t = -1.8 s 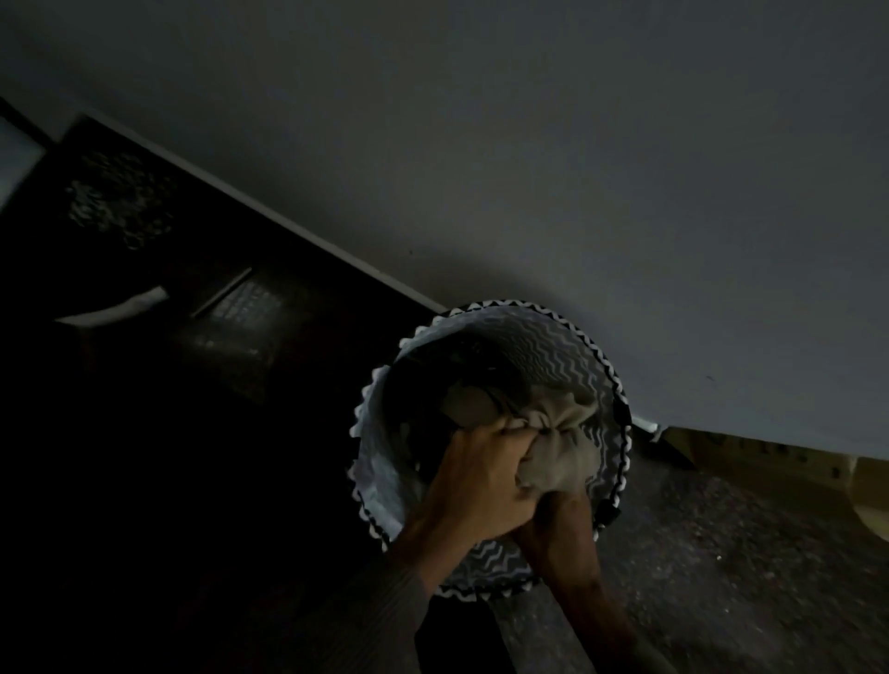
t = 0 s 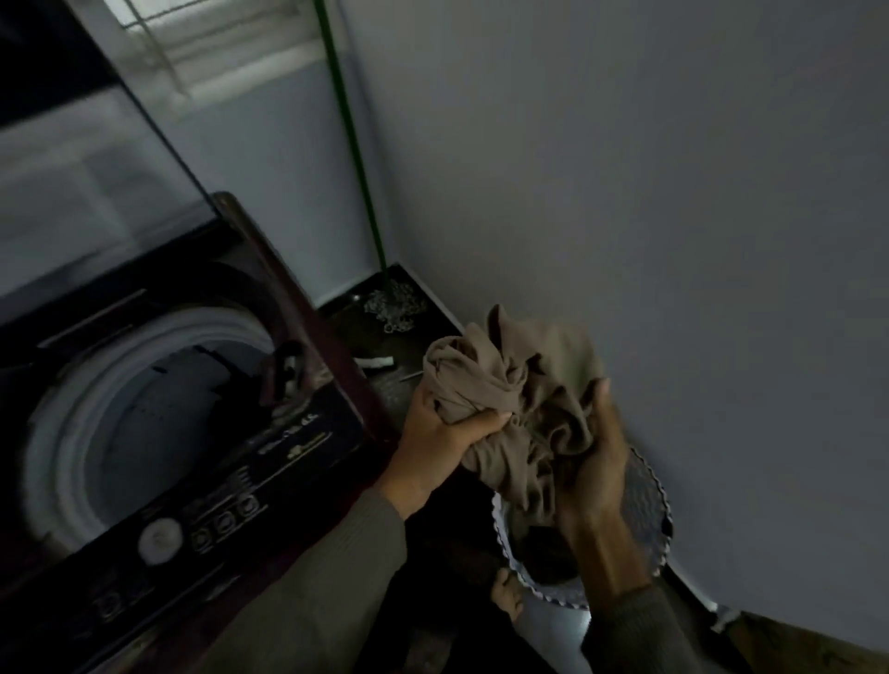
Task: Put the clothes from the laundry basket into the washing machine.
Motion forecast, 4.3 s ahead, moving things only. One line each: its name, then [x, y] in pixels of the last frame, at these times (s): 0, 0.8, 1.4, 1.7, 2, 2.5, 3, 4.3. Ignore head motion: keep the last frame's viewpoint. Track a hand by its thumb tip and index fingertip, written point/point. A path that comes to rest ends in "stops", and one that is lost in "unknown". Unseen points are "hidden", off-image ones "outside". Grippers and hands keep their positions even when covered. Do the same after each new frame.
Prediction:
small brown garment: [517, 410] [88, 402] [138, 416] [160, 433] [169, 451] [181, 452] hidden hidden
left hand: [504, 414]/[485, 371] [63, 360]/[70, 350] [148, 436]/[140, 408] [157, 441]/[158, 430] [168, 468]/[162, 446] [170, 443]/[168, 433] [168, 380]/[179, 350] [567, 509]/[553, 455]
right hand: [586, 382]/[533, 364] [92, 349]/[101, 357] [116, 444]/[140, 407] [151, 453]/[176, 409] [152, 462]/[170, 433] [175, 453]/[197, 428] [202, 389]/[212, 342] [576, 566]/[616, 531]

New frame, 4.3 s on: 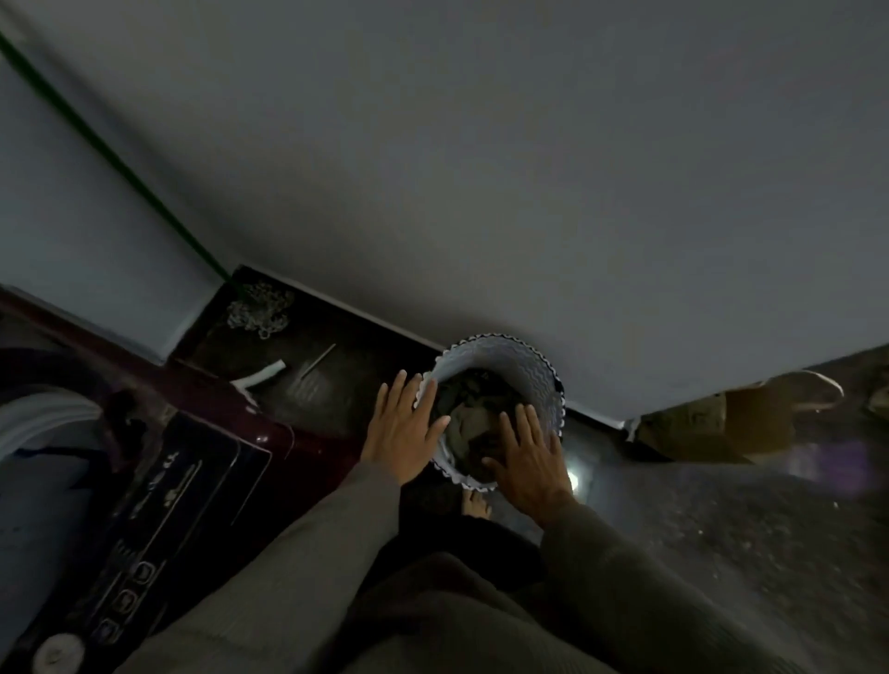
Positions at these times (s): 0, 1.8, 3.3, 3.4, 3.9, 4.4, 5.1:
large tan garment: [475, 422] [486, 407] [419, 379] [419, 377] [464, 342] [458, 345] [385, 384]
left hand: [449, 412]/[431, 375] [472, 400]/[460, 421] [391, 349]/[405, 350] [391, 344]/[398, 340] [459, 366]/[429, 347] [439, 342]/[417, 331] [311, 376]/[349, 377]
right hand: [484, 452]/[506, 409] [496, 424]/[505, 415] [493, 412]/[492, 407] [508, 414]/[506, 412] [472, 374]/[468, 368] [459, 406]/[445, 391] [454, 322]/[435, 326]

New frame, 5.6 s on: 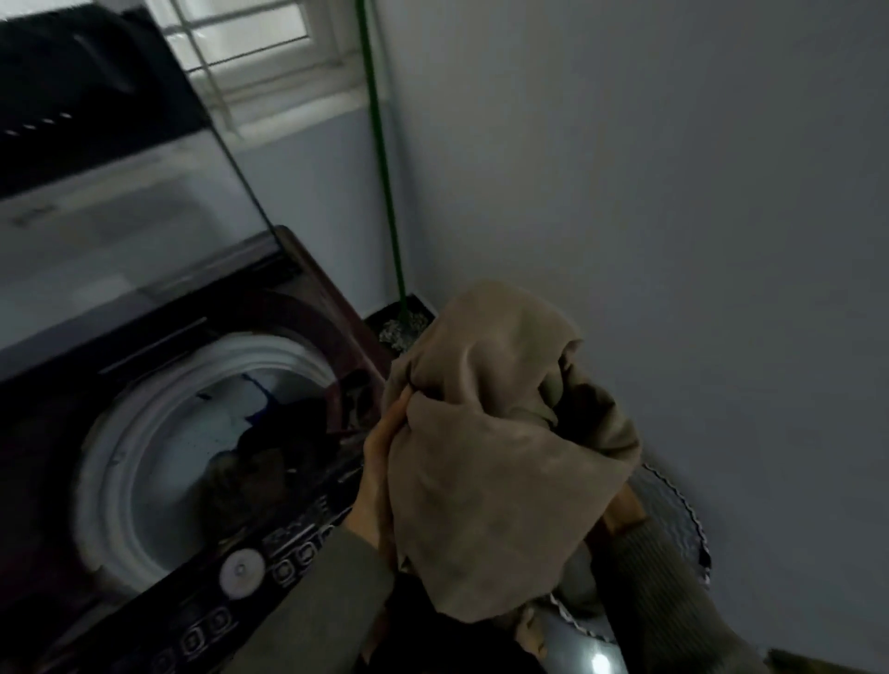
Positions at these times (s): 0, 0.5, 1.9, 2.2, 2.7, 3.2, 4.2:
large tan garment: [445, 449] [266, 407] [245, 445] [251, 451] [248, 434] stops

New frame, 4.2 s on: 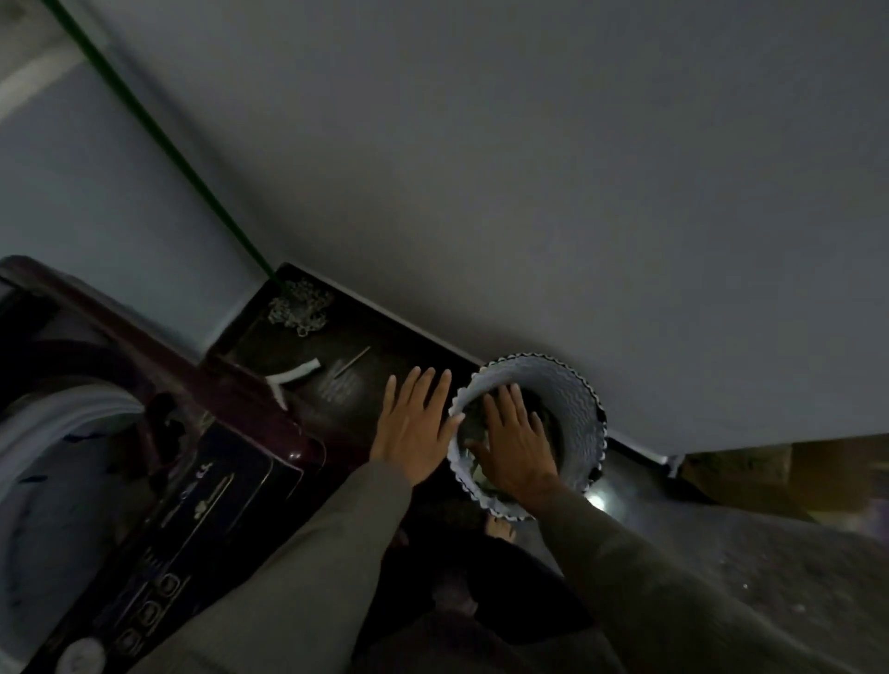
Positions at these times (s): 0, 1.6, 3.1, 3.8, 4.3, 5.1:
dark olive green garment: hidden [494, 406] [490, 425] [342, 412] [67, 421] outside
left hand: [458, 409]/[443, 371] [491, 389]/[477, 389] [499, 416]/[483, 400] [296, 425]/[302, 399] [28, 433]/[35, 396] outside
right hand: [468, 436]/[490, 388] [491, 414]/[496, 409] [481, 460]/[496, 433] [330, 444]/[379, 375] [95, 451]/[77, 396] outside

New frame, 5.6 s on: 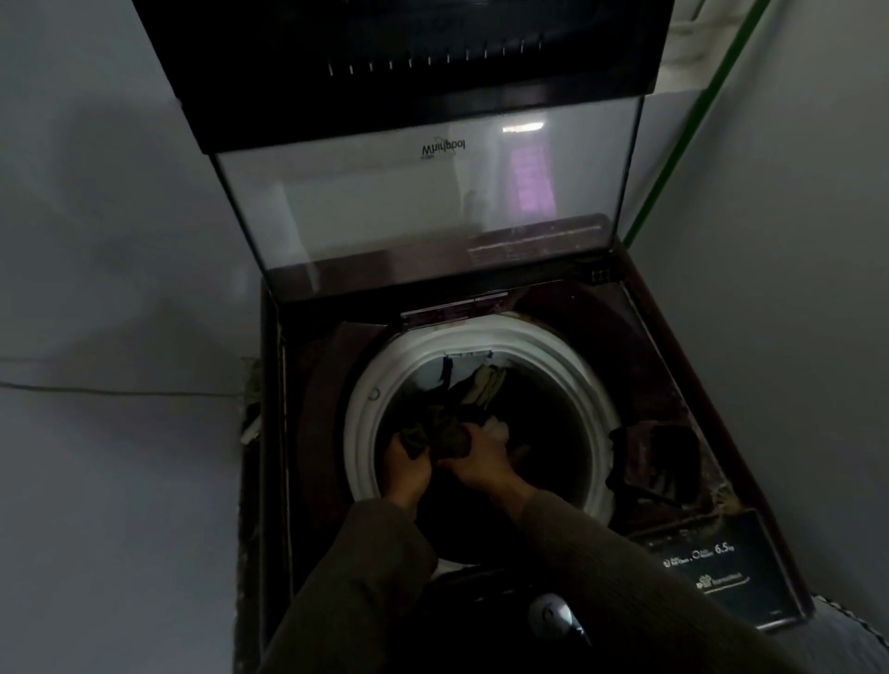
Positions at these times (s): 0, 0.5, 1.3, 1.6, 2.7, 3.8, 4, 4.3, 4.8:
cream patterned cloth: [757, 634] [757, 634] [757, 634] [757, 634] [757, 634] hidden hidden hidden outside
left hand: [430, 440]/[429, 436] [422, 445]/[412, 422] [656, 461]/[635, 408] [820, 537]/[782, 465] outside unknown
right hand: [443, 459]/[446, 445] [445, 457]/[451, 430] [653, 472]/[661, 415] [798, 541]/[841, 485] outside unknown

